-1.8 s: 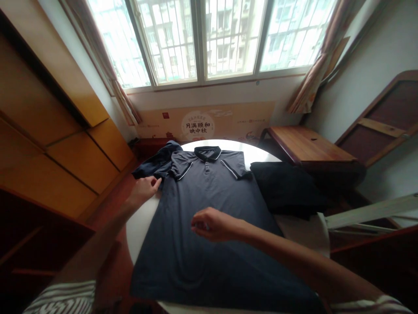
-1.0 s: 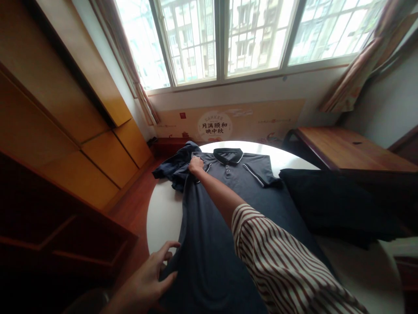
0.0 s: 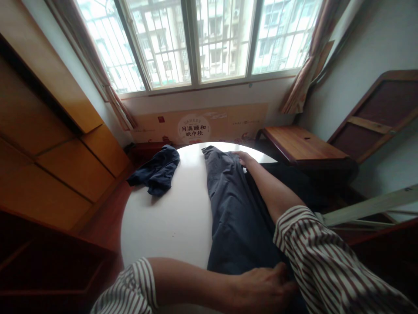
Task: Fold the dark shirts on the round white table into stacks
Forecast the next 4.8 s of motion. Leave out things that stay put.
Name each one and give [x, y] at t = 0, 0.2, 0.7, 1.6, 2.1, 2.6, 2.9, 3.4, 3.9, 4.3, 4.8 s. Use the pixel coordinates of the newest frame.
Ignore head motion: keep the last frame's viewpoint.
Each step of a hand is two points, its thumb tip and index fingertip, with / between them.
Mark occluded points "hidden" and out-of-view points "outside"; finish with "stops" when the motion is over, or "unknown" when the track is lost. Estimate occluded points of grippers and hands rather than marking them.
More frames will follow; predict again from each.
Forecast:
dark grey polo shirt with white trim: [238, 209] [237, 210] [241, 212] [238, 213] [234, 205] [215, 202] [215, 207] [212, 209] [214, 208] [212, 204] [212, 202]
left hand: [290, 313]/[299, 293] outside/[303, 306] outside/[231, 300] [206, 174]/[205, 175] [211, 149]/[209, 151] [201, 151]/[199, 147] [205, 250]/[202, 244] [184, 291]/[199, 282] [248, 273]/[250, 265] [263, 272]/[257, 265] [268, 293]/[268, 282]
right hand: [230, 147]/[231, 147] [229, 148]/[231, 149] [238, 180]/[238, 182] [258, 307]/[244, 282] [242, 292]/[234, 286] [222, 291]/[216, 273] [266, 277]/[250, 262] [275, 289]/[259, 286] [223, 168]/[224, 171] [211, 157]/[215, 155] [212, 147]/[214, 147]

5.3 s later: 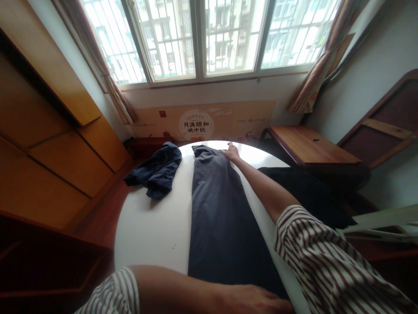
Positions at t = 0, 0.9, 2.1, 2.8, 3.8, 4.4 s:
left hand: outside [247, 300]/[254, 287] [201, 171]/[204, 166] [218, 169]/[217, 160] unknown
right hand: [219, 151]/[222, 145] [195, 154]/[194, 152] [194, 200]/[198, 184] [210, 272]/[202, 261] outside/[215, 304] outside/[178, 281]

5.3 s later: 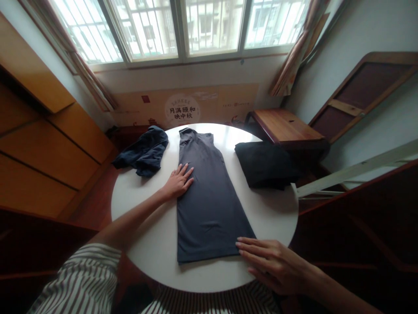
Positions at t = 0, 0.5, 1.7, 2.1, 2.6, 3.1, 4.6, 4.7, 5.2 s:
dark grey polo shirt with white trim: [206, 185] [206, 185] [204, 178] [203, 175] [199, 176] [196, 191] [203, 189] stops
left hand: [193, 180]/[193, 169] [187, 173]/[179, 166] [183, 167]/[183, 163] [184, 173]/[182, 164] [165, 150]/[159, 144] [160, 127]/[152, 121] [193, 211]/[195, 212] [205, 200]/[209, 196] [216, 217]/[226, 215]
right hand: [253, 267]/[238, 255] [219, 170]/[226, 161] [216, 157]/[215, 158] [216, 162]/[216, 161] [236, 139]/[232, 136] [228, 125]/[224, 120] [217, 168]/[215, 163] [201, 167]/[197, 160] [199, 153]/[199, 147]

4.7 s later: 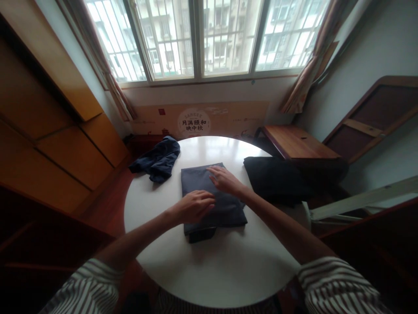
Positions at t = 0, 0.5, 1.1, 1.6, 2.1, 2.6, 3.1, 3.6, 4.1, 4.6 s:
dark grey polo shirt with white trim: [212, 199] [212, 199] [212, 199] [213, 200] [214, 202] [216, 204] [209, 179] [211, 203] stops
left hand: [213, 210]/[217, 206] [224, 227]/[234, 227] [197, 203]/[201, 195] [196, 186]/[189, 180] [196, 192]/[195, 184] [194, 201]/[193, 184] [183, 168]/[179, 151] [187, 232]/[187, 215] [188, 190]/[184, 185] [207, 202]/[208, 189]
right hand: [210, 177]/[206, 171] [209, 164]/[209, 159] [224, 175]/[231, 167] [219, 182]/[227, 182] [227, 190]/[230, 175] [235, 191]/[233, 178] [237, 162]/[238, 148] [241, 218]/[239, 214] [233, 189]/[232, 182] [210, 206]/[213, 189]

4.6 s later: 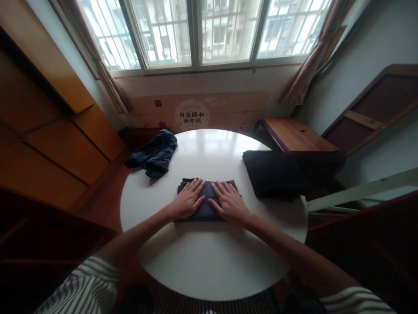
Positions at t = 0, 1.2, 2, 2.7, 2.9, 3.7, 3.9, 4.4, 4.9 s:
dark grey polo shirt with white trim: [208, 200] [209, 191] [241, 188] [286, 166] [282, 167] stops
left hand: [204, 197]/[206, 183] [184, 165]/[180, 154] [226, 175]/[221, 166] [276, 175]/[275, 184] unknown
right hand: [208, 200]/[211, 183] [213, 182]/[207, 180] [247, 178]/[243, 167] [277, 146]/[279, 141] [272, 143]/[272, 141] [249, 146]/[249, 143] [243, 150]/[244, 147] [229, 151]/[231, 153] [214, 185]/[215, 188]

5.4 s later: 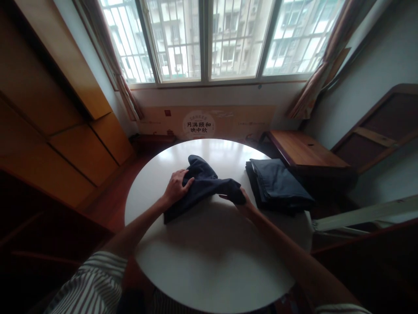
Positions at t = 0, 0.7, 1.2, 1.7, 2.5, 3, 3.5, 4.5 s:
navy blue collared shirt: [199, 185] [214, 192] [211, 191] [199, 188] [196, 180] [200, 193] [206, 215] [204, 219]
left hand: [193, 180]/[191, 176] [206, 177]/[215, 174] [193, 178]/[189, 172] [163, 162]/[163, 166] [168, 150]/[165, 148] [198, 203]/[211, 206] [205, 214]/[214, 211] [182, 184]/[179, 179]
right hand: [228, 188]/[221, 185] [234, 184]/[229, 176] [227, 190]/[231, 179] [234, 180]/[233, 184] [239, 180]/[236, 177] [216, 203]/[214, 196] [228, 220]/[214, 203] [257, 187]/[246, 168]

